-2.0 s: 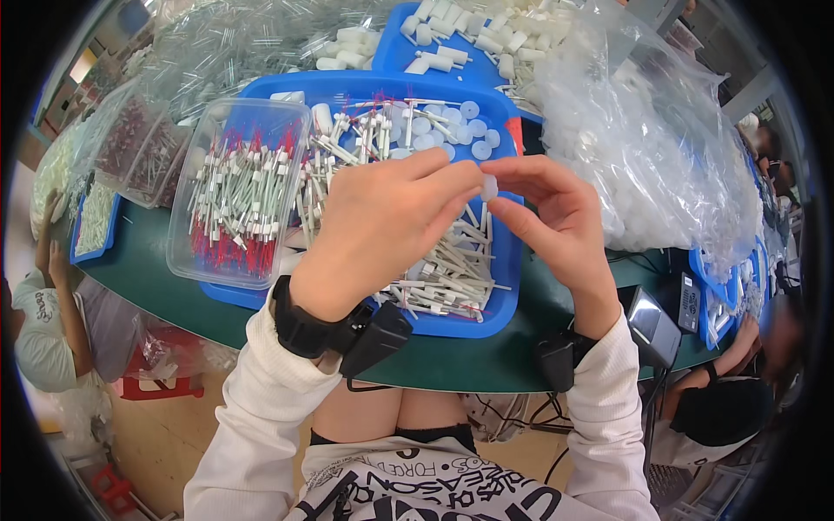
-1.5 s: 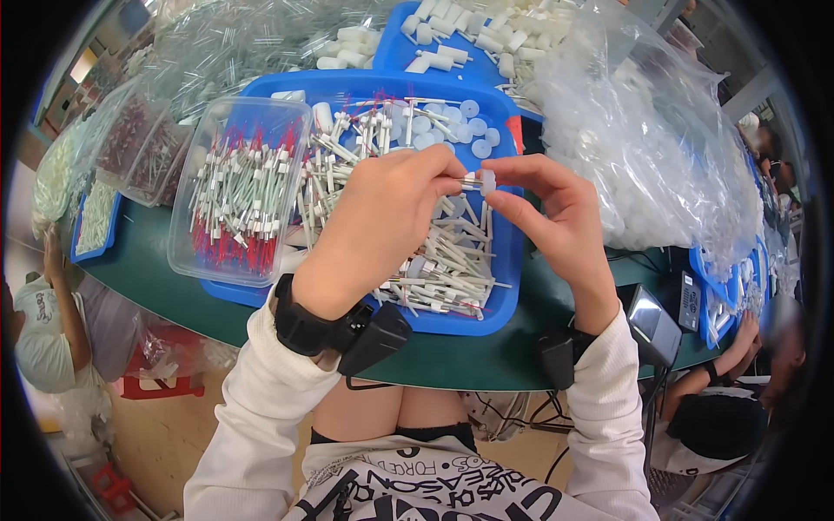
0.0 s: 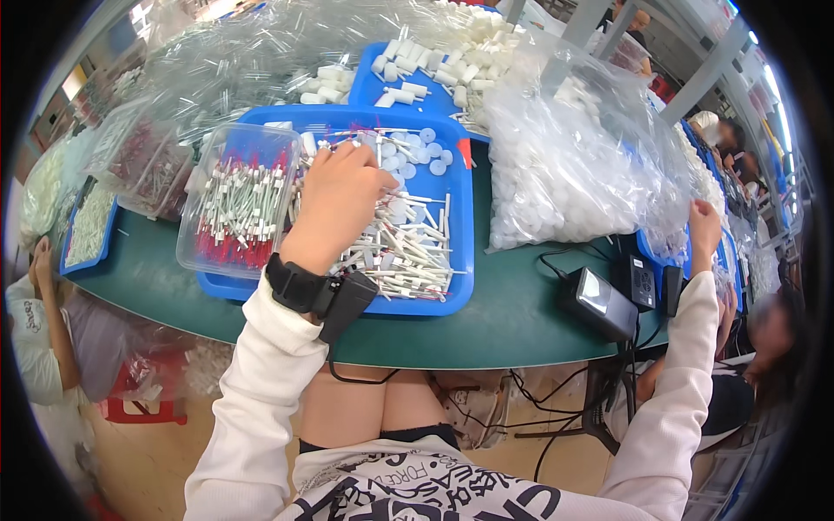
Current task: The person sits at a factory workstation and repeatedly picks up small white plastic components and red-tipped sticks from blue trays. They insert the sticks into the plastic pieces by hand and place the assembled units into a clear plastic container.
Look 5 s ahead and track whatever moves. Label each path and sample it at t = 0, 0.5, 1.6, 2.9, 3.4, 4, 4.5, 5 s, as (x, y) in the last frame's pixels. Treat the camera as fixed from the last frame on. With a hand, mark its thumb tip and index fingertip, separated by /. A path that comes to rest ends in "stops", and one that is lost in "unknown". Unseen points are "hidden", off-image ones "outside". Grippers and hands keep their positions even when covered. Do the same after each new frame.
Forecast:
translucent round plastic cap: hidden hidden (463, 167) (458, 175) (452, 178) (453, 174) (454, 180) (453, 181)
white stick with red wire tip: hidden hidden hidden (425, 179) (423, 181) (410, 200) (436, 183) (436, 182)
left hand: (376, 191)/(390, 187) (381, 192)/(395, 188) (397, 166)/(392, 154) (415, 183)/(430, 181) (423, 187)/(425, 187) (428, 188)/(431, 182) (425, 188)/(427, 179) (418, 191)/(423, 182)
right hand: (691, 199)/(698, 201) (676, 177)/(674, 169) (462, 170)/(464, 155) (458, 187)/(458, 164) (449, 187)/(455, 167) (465, 170)/(443, 160) (447, 194)/(443, 164) (446, 200)/(450, 167)

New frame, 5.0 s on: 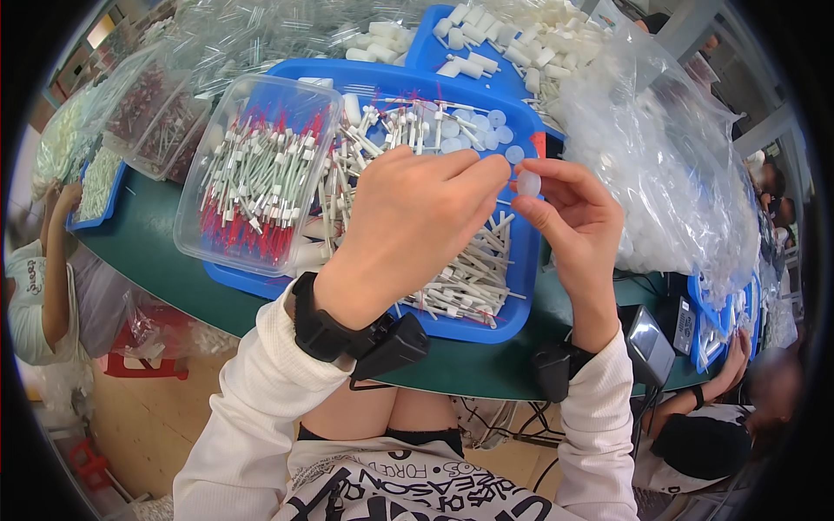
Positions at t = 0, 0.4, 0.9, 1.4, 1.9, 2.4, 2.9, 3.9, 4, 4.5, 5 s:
translucent round plastic cap: (528, 184) (525, 184) (525, 185) (521, 191) (510, 190) (520, 185) (510, 198) (605, 184) (652, 198) (745, 273) hidden
white stick with red wire tip: (509, 182) (510, 182) (509, 183) (505, 185) (500, 186) (496, 187) (493, 198) (582, 153) (635, 178) (738, 263) hidden
left hand: (485, 189)/(493, 179) (487, 192)/(493, 181) (488, 193)/(494, 182) (484, 196)/(492, 188) (484, 190)/(492, 177) (472, 199)/(480, 187) (467, 199)/(471, 199) (429, 170)/(450, 146) (431, 172)/(451, 149) (453, 140)/(441, 114) (423, 108)/(416, 90)
right hand: (516, 206)/(526, 165) (515, 204)/(525, 167) (514, 205)/(523, 166) (510, 211)/(521, 174) (512, 213)/(514, 174) (519, 205)/(524, 171) (511, 214)/(512, 190) (613, 177)/(596, 159) (660, 202)/(648, 183) (747, 267)/(751, 273) (777, 281)/(775, 284)

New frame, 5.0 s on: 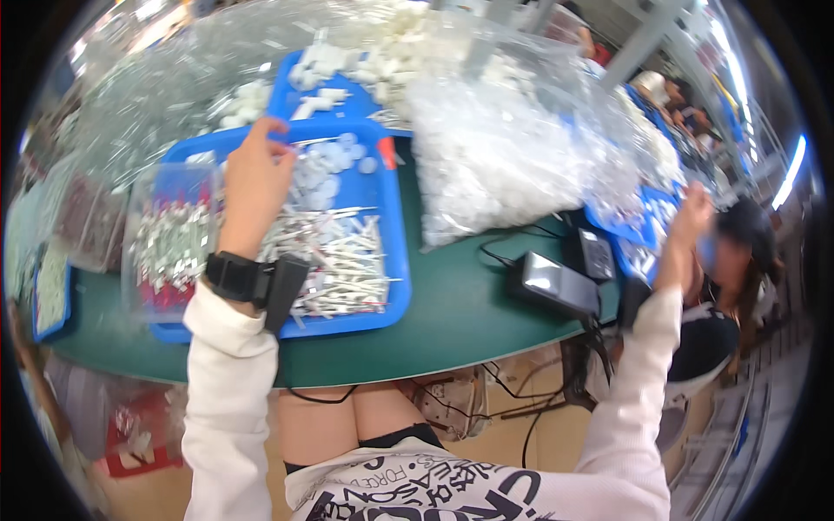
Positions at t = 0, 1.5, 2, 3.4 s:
translucent round plastic cap: hidden (369, 186) (367, 195) (436, 173)
white stick with red wire tip: hidden (357, 191) (348, 198) (402, 174)
left hand: (292, 153)/(284, 140) (346, 200)/(351, 186) (328, 206)/(349, 183) (339, 188)/(345, 164)
right hand: (695, 182)/(695, 186) (371, 204)/(361, 170) (370, 213)/(361, 184) (447, 188)/(441, 161)

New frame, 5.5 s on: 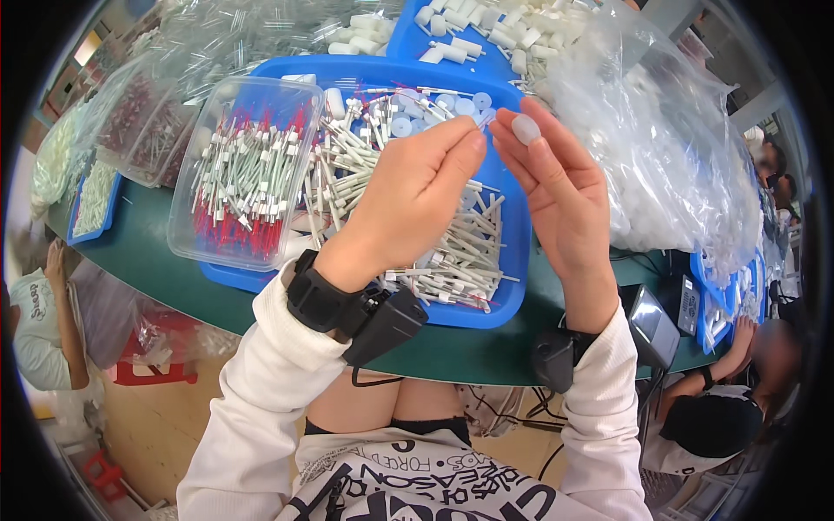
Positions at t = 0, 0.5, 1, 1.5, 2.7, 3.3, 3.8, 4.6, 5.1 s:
translucent round plastic cap: (525, 129) (511, 138) (505, 146) (499, 156) (498, 164) (550, 148) hidden hidden hidden
white stick with red wire tip: (483, 124) (476, 144) (470, 153) (479, 155) (485, 166) (526, 148) hidden hidden hidden
left hand: (478, 142)/(466, 170) (488, 150)/(491, 153) (475, 156)/(478, 156) (464, 162)/(475, 146) (448, 179)/(482, 161) (502, 164)/(517, 137) (420, 272)/(415, 233) (261, 188)/(274, 169) (268, 170)/(257, 158)
right hand: (535, 141)/(520, 104) (516, 155)/(515, 117) (508, 164)/(508, 125) (498, 175)/(498, 145) (497, 177)/(498, 155) (567, 161)/(558, 126) (747, 262)/(752, 263) (770, 289)/(765, 290) (456, 154)/(470, 145)

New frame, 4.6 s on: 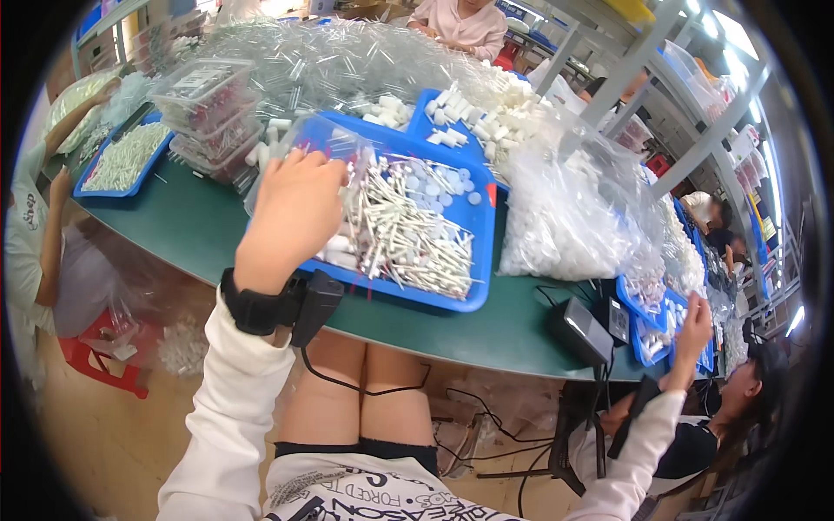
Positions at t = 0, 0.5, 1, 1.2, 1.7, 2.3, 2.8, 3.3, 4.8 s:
translucent round plastic cap: hidden hidden hidden hidden hidden (491, 201) (518, 202) (506, 212) (477, 220)
white stick with red wire tip: hidden hidden hidden hidden hidden (398, 162) (480, 205) (476, 223) (467, 217)
left hand: (328, 194)/(338, 185) (330, 186)/(321, 176) (394, 193)/(389, 190) (387, 200)/(391, 198) (405, 168)/(398, 162) (382, 163)/(379, 155) (467, 204)/(460, 200) (470, 225)/(473, 216) (443, 220)/(459, 209)
right hand: (691, 295)/(689, 301) (447, 205)/(454, 202) (430, 187)/(437, 179) (442, 181)/(446, 175) (473, 183)/(471, 181) (483, 207)/(485, 197) (526, 204)/(503, 195) (516, 213)/(489, 205) (473, 230)/(475, 216)

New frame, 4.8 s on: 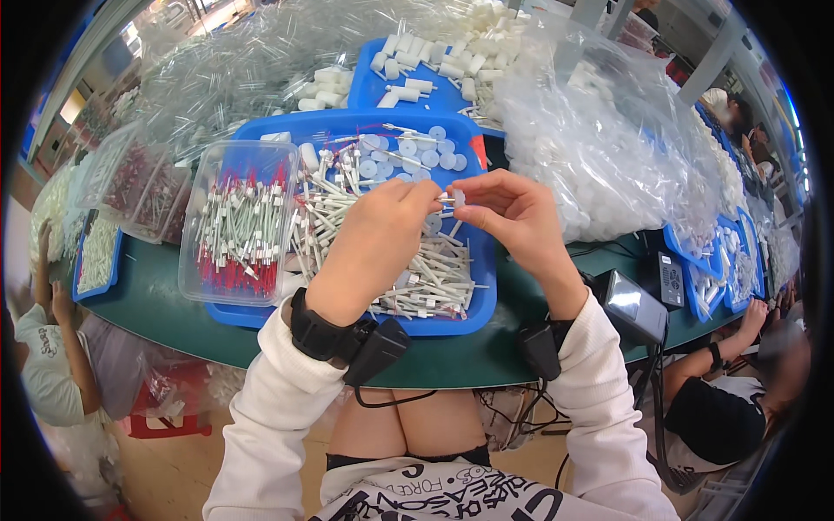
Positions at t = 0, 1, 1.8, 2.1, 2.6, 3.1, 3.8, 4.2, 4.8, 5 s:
translucent round plastic cap: (457, 199) (466, 182) hidden hidden (454, 202) stops
white stick with red wire tip: (442, 201) (454, 164) hidden hidden (447, 185) (447, 185) (447, 185) (447, 185) (447, 185) hidden
translucent round plastic cap: hidden hidden hidden hidden (476, 146) (479, 147) (484, 147) (467, 163) (479, 151) (464, 168)
white stick with red wire tip: hidden hidden hidden hidden hidden (418, 166) (419, 170) (428, 164) (413, 177) (435, 167)
left hand: (415, 208)/(432, 187) (400, 215)/(395, 203) (388, 213)/(389, 202) (375, 186)/(393, 163) (378, 162)/(385, 145) (414, 169)/(422, 150) (428, 178)/(434, 163) (425, 167)/(431, 165) (423, 182)/(432, 180) (427, 179)/(429, 183)
right hand: (459, 211)/(458, 190) (457, 191)/(469, 173) (427, 203)/(427, 187) (439, 204)/(430, 186) (474, 153)/(469, 133) (482, 153)/(471, 132) (478, 157)/(477, 135) (460, 180)/(459, 151) (479, 161)/(475, 136) (469, 175)/(458, 151)

